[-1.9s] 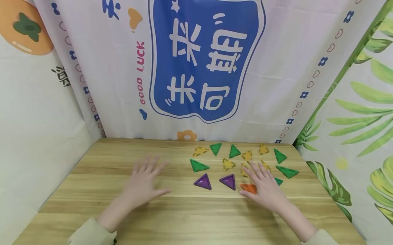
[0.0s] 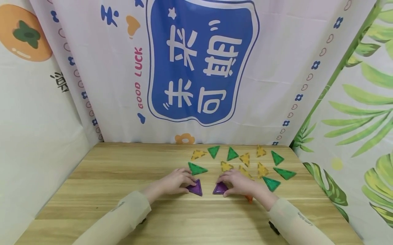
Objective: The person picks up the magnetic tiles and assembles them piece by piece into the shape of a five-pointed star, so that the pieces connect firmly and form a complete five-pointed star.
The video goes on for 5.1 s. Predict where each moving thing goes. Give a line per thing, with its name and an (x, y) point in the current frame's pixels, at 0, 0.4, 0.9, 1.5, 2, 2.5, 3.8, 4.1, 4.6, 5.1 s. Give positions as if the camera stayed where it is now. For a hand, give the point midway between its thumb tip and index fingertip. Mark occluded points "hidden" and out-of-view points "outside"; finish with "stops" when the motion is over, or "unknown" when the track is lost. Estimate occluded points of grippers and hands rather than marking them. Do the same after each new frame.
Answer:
purple triangular magnetic tile: (196, 189) (189, 191) (186, 194) (186, 194) (186, 194) (186, 195) (181, 194) stops
purple triangular magnetic tile: (220, 189) (212, 193) (203, 196) (201, 194) (206, 193) (201, 191) (191, 189) (192, 189) (188, 188) (189, 188)
orange triangular magnetic tile: (249, 198) (249, 198) (249, 198) (249, 198) (249, 198) (249, 198) (249, 198) (249, 198) (245, 190) (238, 193)
left hand: (187, 189) (182, 192) (180, 194) (179, 194) (178, 196) (178, 194) (176, 192) (177, 190) (175, 190) (174, 190)
right hand: (214, 188) (206, 191) (197, 194) (195, 193) (204, 189) (201, 192) (224, 186) (237, 188) (241, 192) (232, 194)

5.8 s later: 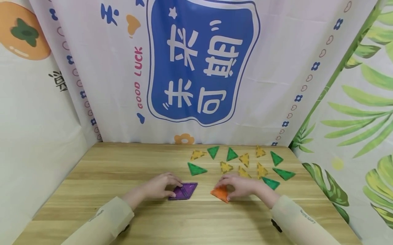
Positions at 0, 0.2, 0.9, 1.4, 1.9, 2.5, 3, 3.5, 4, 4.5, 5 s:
orange triangular magnetic tile: (221, 193) (220, 193) (211, 195) (202, 196) (198, 196) stops
yellow equilateral magnetic tile: (225, 167) (225, 167) (225, 167) (225, 167) (225, 167) (225, 167) (225, 167) (226, 167) (225, 167) (222, 174) (221, 180)
right hand: (215, 194) (214, 192) (206, 195) (198, 197) (194, 196) (197, 190) (211, 172) (217, 167) (218, 168) (217, 173) (218, 179)

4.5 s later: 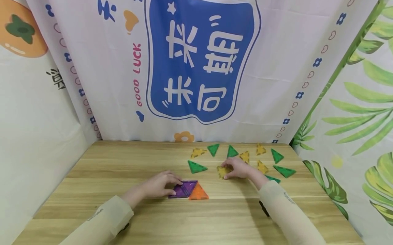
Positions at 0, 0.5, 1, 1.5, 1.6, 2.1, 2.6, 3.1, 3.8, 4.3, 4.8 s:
yellow equilateral magnetic tile: (222, 172) (221, 178) (221, 180) (219, 182) (217, 183) (205, 197) (194, 204) (185, 206) (182, 206) (180, 205) (179, 201)
right hand: (217, 171) (218, 177) (219, 176) (217, 177) (216, 179) (205, 192) (194, 200) (185, 202) (183, 204) (186, 201) (192, 193)

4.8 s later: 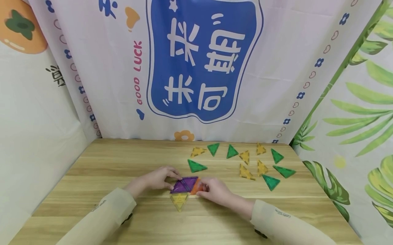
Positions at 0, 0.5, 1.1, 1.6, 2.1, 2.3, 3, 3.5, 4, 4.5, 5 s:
teal triangular magnetic tile: (271, 181) (271, 181) (271, 181) (271, 181) (271, 181) (271, 181) (271, 181) (271, 182) (262, 177) (246, 174) (229, 180)
right hand: (192, 192) (194, 189) (196, 188) (219, 185) (251, 178) (259, 179) (264, 181) (266, 178) (259, 172) (242, 169) (224, 175)

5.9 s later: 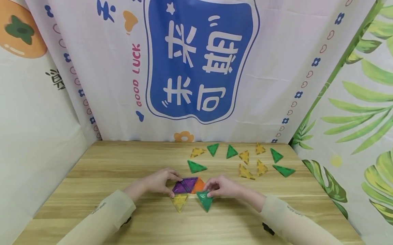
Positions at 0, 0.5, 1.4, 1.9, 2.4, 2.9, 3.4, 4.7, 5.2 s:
purple triangular magnetic tile: (179, 188) (178, 188) (174, 189) (164, 189) (157, 189) stops
purple triangular magnetic tile: (189, 182) (187, 183) (183, 184) (174, 184) (167, 185) stops
orange triangular magnetic tile: (198, 186) (198, 186) (195, 188) (185, 189) (178, 191) stops
yellow equilateral magnetic tile: (179, 201) (179, 201) (173, 202) (161, 201) (152, 202) stops
teal triangular magnetic tile: (206, 199) (202, 202) (196, 200) (185, 202) (176, 203) stops
yellow right-triangle magnetic tile: (246, 173) (246, 173) (246, 173) (245, 172) (244, 171) (244, 172) (241, 172) (230, 170) (222, 171)
right hand: (200, 193) (197, 196) (213, 184) (235, 172) (238, 172) (238, 172) (236, 172) (226, 170) (217, 172)

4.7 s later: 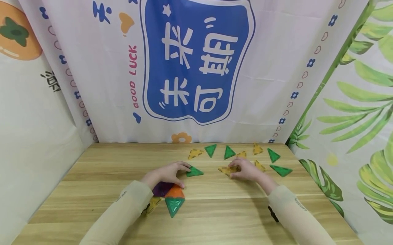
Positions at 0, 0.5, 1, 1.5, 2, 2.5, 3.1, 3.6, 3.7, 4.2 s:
yellow right-triangle magnetic tile: (228, 171) (220, 172) (211, 174) (207, 173) (203, 174) (198, 176) (194, 176) stops
green right-triangle magnetic tile: (193, 172) (193, 172) (194, 172) (191, 174) (189, 174) (187, 176) stops
left hand: (183, 178) (184, 178) (183, 178) (181, 178) (181, 170) (180, 172) stops
right hand: (223, 171) (214, 172) (205, 173) (203, 171) (198, 171) (194, 172) (193, 167) (203, 157) (205, 157) (209, 161)

